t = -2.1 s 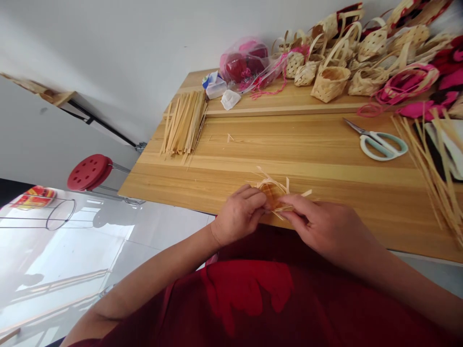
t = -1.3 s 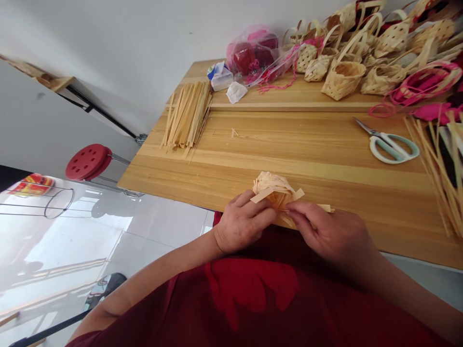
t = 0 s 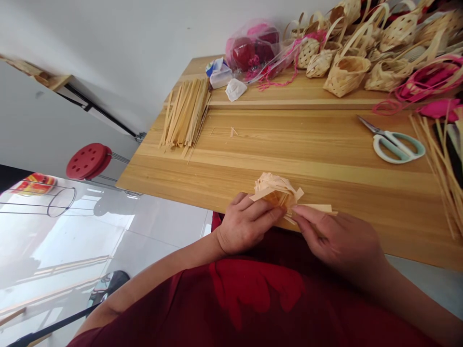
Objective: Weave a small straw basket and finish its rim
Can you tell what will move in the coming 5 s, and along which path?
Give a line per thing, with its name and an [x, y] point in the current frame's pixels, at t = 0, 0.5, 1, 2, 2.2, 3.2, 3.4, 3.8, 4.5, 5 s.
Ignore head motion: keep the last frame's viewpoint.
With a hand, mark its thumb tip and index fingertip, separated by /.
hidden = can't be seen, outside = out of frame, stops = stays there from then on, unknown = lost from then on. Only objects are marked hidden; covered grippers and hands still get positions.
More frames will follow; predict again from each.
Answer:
small unfinished straw basket: [276, 194] [274, 196] [273, 198] [278, 208] [280, 204] [280, 189] [280, 189] [278, 188] [272, 186] [271, 186]
left hand: [271, 215]/[284, 211] [270, 222]/[283, 217] [269, 217]/[281, 216] [273, 215]/[282, 220] [273, 212]/[282, 221] [272, 201]/[281, 203] [276, 202]/[282, 204] [280, 201]/[279, 201] [279, 200]/[279, 205] [277, 192]/[279, 198]
right hand: [299, 218]/[289, 208] [302, 219]/[294, 216] [296, 218]/[287, 217] [290, 223]/[288, 227] [291, 218]/[290, 227] [280, 209]/[296, 213] [281, 206]/[295, 212] [279, 204]/[291, 208] [276, 209]/[280, 216] [280, 198]/[283, 205]

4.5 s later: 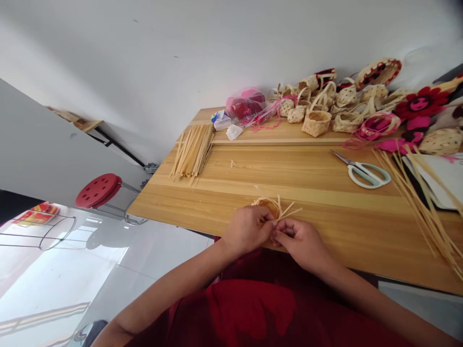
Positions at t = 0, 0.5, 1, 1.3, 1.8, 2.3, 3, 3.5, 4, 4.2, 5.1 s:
small unfinished straw basket: [267, 210] [266, 210] [266, 208] [267, 207] [272, 214] [273, 213] [275, 214] [276, 213] [276, 213] [278, 214] [280, 210]
left hand: [274, 223]/[274, 227] [271, 215]/[274, 221] [265, 218]/[269, 220] [266, 216]/[268, 219] [266, 219]/[267, 223] [266, 215]/[271, 219] [270, 219]/[270, 222] [273, 219]/[272, 219] [275, 222]/[270, 228] [275, 223]/[273, 224] [280, 220]/[277, 223]
right hand: [271, 231]/[276, 239] [274, 221]/[278, 228] [270, 219]/[277, 225] [269, 219]/[280, 205] [272, 224]/[275, 207] [272, 223]/[277, 208] [276, 223]/[279, 211] [278, 222]/[279, 208] [279, 226]/[280, 210] [281, 224]/[280, 205] [283, 220]/[282, 201]

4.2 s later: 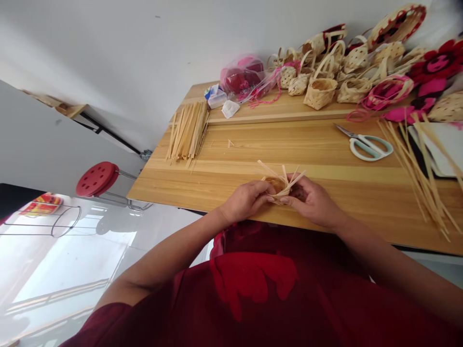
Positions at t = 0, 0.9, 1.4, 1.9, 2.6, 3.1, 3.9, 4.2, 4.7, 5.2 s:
left hand: [273, 197]/[271, 198] [278, 194]/[275, 198] [284, 189]/[283, 192] [282, 191]/[281, 196] [280, 187]/[279, 194] [279, 185]/[278, 190] [277, 189]/[273, 193] [275, 188]/[272, 192] [265, 188]/[275, 192] [269, 192]/[273, 194]
right hand: [279, 198]/[278, 181] [281, 194]/[281, 177] [282, 195]/[283, 197] [289, 202]/[280, 202] [291, 193]/[288, 200] [294, 188]/[292, 193] [285, 182]/[281, 184] [283, 185]/[279, 187] [281, 190]/[279, 194] [280, 192]/[280, 194]

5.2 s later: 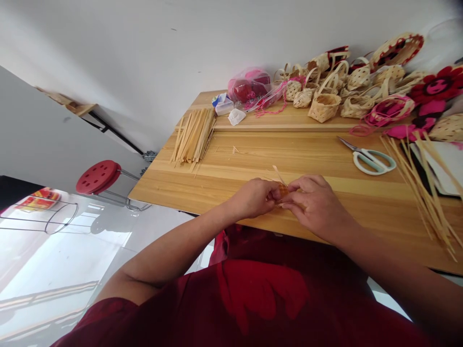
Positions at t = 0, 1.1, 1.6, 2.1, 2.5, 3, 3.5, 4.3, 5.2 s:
right hand: [284, 201]/[284, 203] [286, 197]/[284, 203] [287, 197]/[284, 201] [289, 199]/[286, 203] [286, 198]/[286, 202] [286, 193]/[285, 201] [288, 207]/[282, 208] [299, 198]/[289, 196] [292, 205]/[284, 205]

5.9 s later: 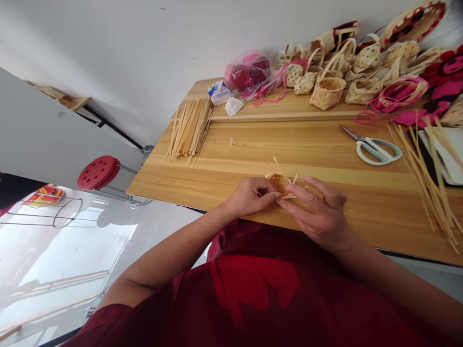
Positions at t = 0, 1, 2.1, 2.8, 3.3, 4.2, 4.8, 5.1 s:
small unfinished straw basket: [278, 185] [279, 190] [288, 189] stops
left hand: [281, 194]/[276, 201] [277, 200]/[277, 203] [281, 201]/[279, 205] [286, 199]/[284, 205] [287, 200]/[285, 204] [284, 199]/[283, 204] stops
right hand: [290, 202]/[280, 202] [290, 197]/[283, 179] [288, 197]/[285, 176] stops

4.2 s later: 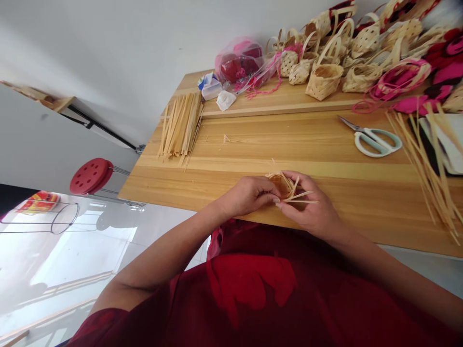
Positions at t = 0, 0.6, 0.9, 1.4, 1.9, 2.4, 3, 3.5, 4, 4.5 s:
left hand: [280, 198]/[280, 203] [284, 203]/[278, 204] [281, 200]/[278, 202] [280, 199]/[276, 200] [286, 200]/[276, 199] [281, 208]/[284, 207] [278, 206]/[279, 210] [277, 203]/[279, 208] [279, 203]/[284, 206] [281, 206]/[286, 208]
right hand: [277, 201]/[281, 175] [278, 200]/[282, 174] [281, 202]/[283, 173] [283, 196]/[286, 174] [282, 198]/[288, 171] [296, 204]/[299, 201] [299, 206]/[289, 201] [298, 208]/[289, 212] [295, 203]/[295, 208] [293, 196]/[296, 202]

